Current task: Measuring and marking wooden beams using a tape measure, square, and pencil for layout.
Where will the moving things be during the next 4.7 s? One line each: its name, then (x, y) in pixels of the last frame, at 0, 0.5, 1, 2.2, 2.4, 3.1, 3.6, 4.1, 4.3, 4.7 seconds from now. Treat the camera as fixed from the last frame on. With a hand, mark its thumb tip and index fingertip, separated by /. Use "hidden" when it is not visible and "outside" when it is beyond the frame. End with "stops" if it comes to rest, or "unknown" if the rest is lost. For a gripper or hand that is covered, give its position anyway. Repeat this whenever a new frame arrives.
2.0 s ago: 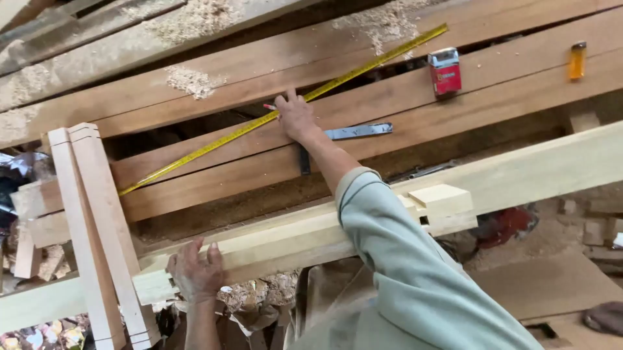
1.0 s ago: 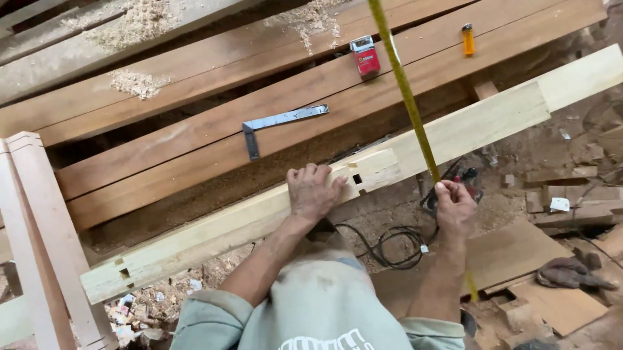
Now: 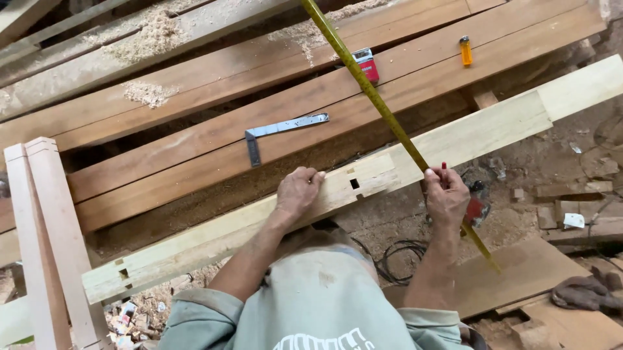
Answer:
yellow measuring tape strip: (389, 119) (355, 180) (341, 195) (299, 205) (291, 211) stops
red pencil: (444, 168) (401, 174) (383, 171) (345, 175) (339, 180) (348, 173) stops
left hand: (324, 175)/(321, 180) (140, 258)/(133, 254) (152, 271)/(146, 265) (154, 258)/(149, 262) (152, 261)/(149, 262) (150, 263)/(151, 260) (148, 264)/(149, 263) (150, 265)/(151, 262) stops
right hand: (427, 171)/(430, 169) (398, 178)/(401, 177) (381, 179)/(383, 168) (337, 186)/(348, 173) (333, 195)/(340, 181) (342, 183)/(347, 180) stops

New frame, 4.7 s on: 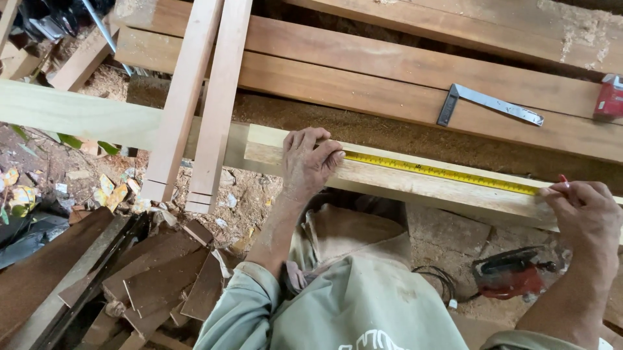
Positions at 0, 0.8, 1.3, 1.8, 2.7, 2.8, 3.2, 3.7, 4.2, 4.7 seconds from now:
yellow measuring tape strip: (519, 189) (518, 188) (518, 187) (521, 186) (571, 196) stops
red pencil: (566, 183) (567, 183) (568, 183) (555, 180) (607, 191) (601, 190) (603, 190) (605, 192) stops
left hand: (344, 150)/(337, 148) (346, 151)/(338, 149) (346, 149)/(340, 150) (340, 151)/(332, 141) (346, 155)/(321, 139) stops
right hand: (548, 191)/(554, 186) (546, 191)/(556, 188) (547, 191)/(555, 188) (544, 190)/(554, 185) (605, 200)/(607, 203) (600, 199)/(603, 200) (598, 199)/(604, 199) (595, 199)/(602, 202) (591, 199)/(599, 199) (596, 198)/(601, 198)

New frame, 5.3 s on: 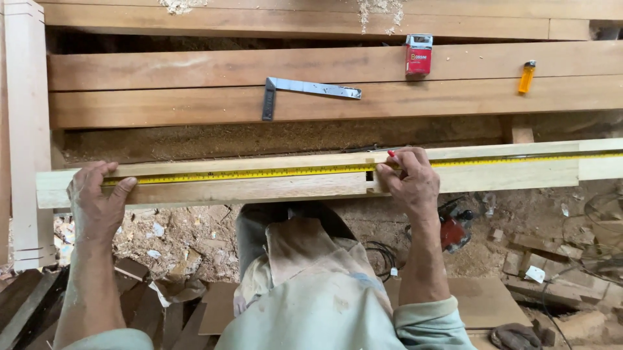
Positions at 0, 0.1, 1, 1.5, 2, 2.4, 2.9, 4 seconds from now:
red pencil: (392, 156) (392, 155) (383, 155) (383, 156) (387, 157) (357, 193) (338, 199) (350, 200)
right hand: (383, 164)/(392, 163) (382, 165)/(392, 163) (377, 175)/(385, 163) (370, 172)/(388, 163) (360, 177)/(386, 156) (361, 188)/(370, 174) (351, 185)/(353, 170) (354, 189)/(368, 172)

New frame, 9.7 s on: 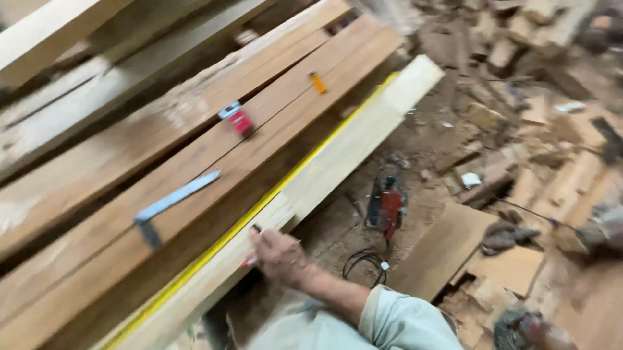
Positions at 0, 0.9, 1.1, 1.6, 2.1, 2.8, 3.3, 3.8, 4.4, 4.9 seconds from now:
yellow measuring tape strip: hidden (243, 223) (246, 230) (247, 231) (247, 230) (218, 260) (247, 228) (266, 212) (265, 210) (242, 225)
red pencil: (247, 262) (254, 205) (260, 210) (263, 207) (263, 205) (248, 213) (253, 205) (275, 198) (268, 203) (262, 208)
pale wooden beam with square mortise holes: (175, 303) (175, 303) (175, 303) (175, 303) (175, 303) (175, 303) (175, 303) (161, 326) (163, 320) (130, 342)
right hand: (243, 256)/(248, 229) (255, 207)/(263, 205) (258, 217)/(267, 209) (260, 220)/(268, 208) (261, 219)/(271, 210) (249, 232)/(256, 220) (252, 223)/(259, 224) (266, 210)/(270, 205) (265, 211)/(275, 213) (247, 218)/(261, 227)

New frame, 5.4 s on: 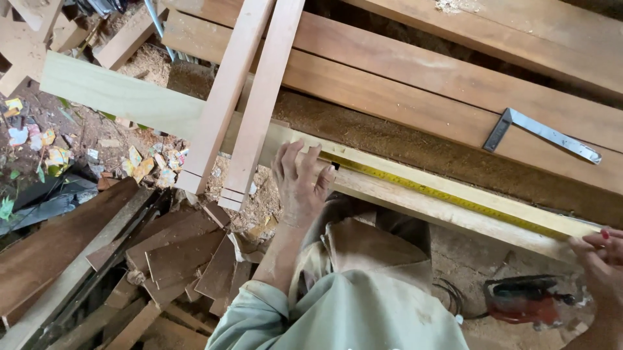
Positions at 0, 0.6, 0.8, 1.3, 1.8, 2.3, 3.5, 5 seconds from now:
yellow measuring tape strip: (555, 234) (538, 226) (537, 225) (537, 225) (537, 224) (536, 225) (537, 224) (562, 224)
red pencil: (605, 235) (582, 228) (576, 224) (579, 224) (579, 222) (582, 222) (587, 224) (509, 205)
pale wooden beam with square mortise holes: (438, 198) (432, 199) (432, 199) (432, 199) (432, 199) (432, 199) (432, 199) (472, 202)
left hand: (331, 167)/(318, 146) (336, 153)/(335, 149) (336, 153)/(334, 148) (336, 154)/(334, 149) (335, 153)/(333, 149) (336, 153)/(333, 150) (337, 153)/(333, 150) (377, 159)/(371, 148)
right hand: (579, 238)/(586, 242) (560, 230)/(569, 231) (557, 230)/(567, 230) (555, 229)/(562, 233) (557, 229)/(559, 238) (560, 230)/(563, 237) (567, 232)/(567, 236) (497, 208)/(510, 201)

